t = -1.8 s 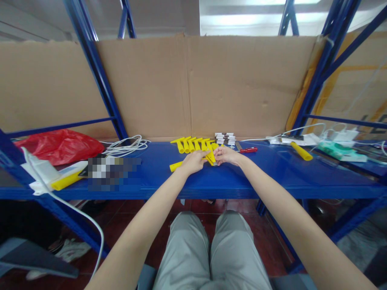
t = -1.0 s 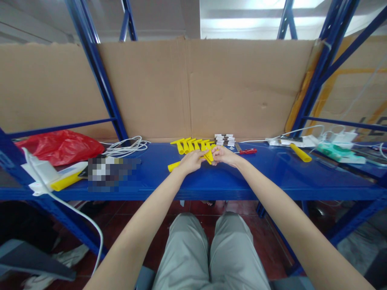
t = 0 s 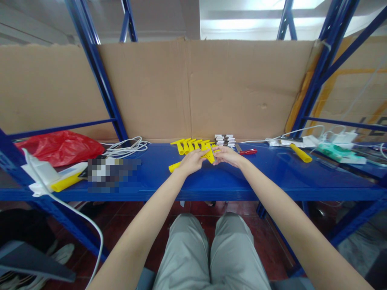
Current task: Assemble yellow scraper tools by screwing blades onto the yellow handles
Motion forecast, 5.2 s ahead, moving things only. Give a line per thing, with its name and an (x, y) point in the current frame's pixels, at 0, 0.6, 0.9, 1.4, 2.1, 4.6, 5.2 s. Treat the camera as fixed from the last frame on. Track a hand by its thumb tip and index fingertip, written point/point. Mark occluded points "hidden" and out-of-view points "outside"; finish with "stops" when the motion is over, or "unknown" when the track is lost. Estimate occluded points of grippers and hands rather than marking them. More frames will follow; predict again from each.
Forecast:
left hand: (204, 158)/(208, 150) (205, 158)/(210, 153) (207, 160)/(212, 157) (210, 164)/(217, 160) (210, 162)/(215, 156) (207, 153)/(209, 150) (200, 151)/(201, 154)
right hand: (210, 155)/(210, 151) (209, 155)/(211, 156) (210, 157)/(210, 157) (212, 157)/(214, 156) (225, 149)/(224, 151) unknown

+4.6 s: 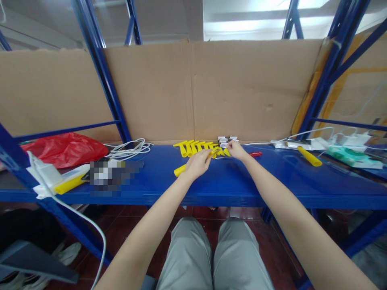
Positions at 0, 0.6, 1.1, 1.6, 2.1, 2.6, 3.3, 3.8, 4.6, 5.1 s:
yellow scraper tool: (195, 163) (194, 162) (196, 165) (198, 169) stops
left hand: (210, 156)/(213, 152) (203, 154)/(205, 156) (206, 156)/(208, 156) (208, 157)/(210, 153) (207, 160)/(210, 155) (208, 161)/(211, 155) (207, 160)/(209, 156) stops

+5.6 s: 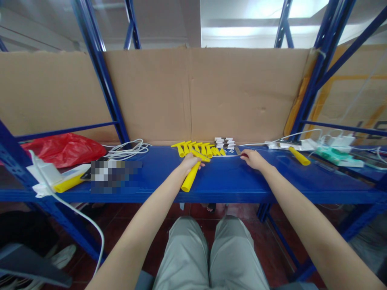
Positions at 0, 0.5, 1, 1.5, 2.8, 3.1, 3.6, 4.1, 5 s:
red-handled screwdriver: (238, 156) (236, 157) (236, 158) (234, 157) (229, 160) stops
left hand: (202, 161)/(204, 156) (203, 161)/(205, 156) (202, 161)/(205, 157) (201, 162)/(203, 156) (195, 160)/(197, 154) stops
right hand: (241, 156)/(239, 156) (239, 157)/(237, 156) (238, 157)/(237, 157) (237, 157)/(236, 157) (232, 161)/(232, 159) (230, 160)/(231, 158) (234, 160)/(234, 159) (231, 163)/(235, 165) (232, 164)/(233, 161)

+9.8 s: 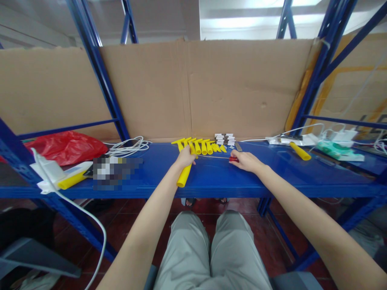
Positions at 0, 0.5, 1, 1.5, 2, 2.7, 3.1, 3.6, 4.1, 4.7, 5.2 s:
red-handled screwdriver: (229, 159) (229, 158) (230, 157) (230, 157) (229, 157) (229, 158) (230, 158) (231, 159) (237, 156) (245, 155) (244, 155)
left hand: (194, 156)/(195, 151) (194, 155)/(195, 150) (194, 156)/(196, 150) (194, 156)/(196, 150) (194, 156)/(196, 151) (194, 156)/(196, 151) (195, 156)/(196, 151) (196, 156)/(197, 151) (196, 156)/(197, 152) (199, 155)/(199, 151) (202, 155)/(202, 148)
right hand: (230, 161)/(231, 158) (229, 159)/(231, 159) (231, 158)/(232, 157) (230, 157)/(231, 156) (230, 157)/(232, 157) (231, 159)/(232, 157) (231, 159)/(232, 157) (232, 160)/(232, 157) (240, 157)/(240, 157) (251, 155)/(247, 152) (251, 156)/(247, 152)

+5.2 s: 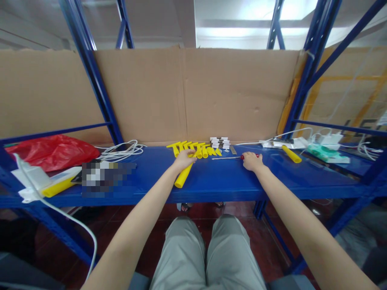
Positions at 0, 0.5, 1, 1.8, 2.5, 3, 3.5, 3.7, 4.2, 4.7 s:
left hand: (197, 159)/(197, 152) (196, 160)/(201, 155) (194, 163)/(202, 161) (195, 164)/(203, 161) (195, 162)/(203, 161) (196, 162)/(205, 160) stops
right hand: (246, 159)/(242, 155) (245, 158)/(240, 155) (229, 153)/(224, 152) (224, 153)/(220, 153) (225, 154)/(224, 154) (220, 151)/(219, 153) (205, 160)/(206, 162) stops

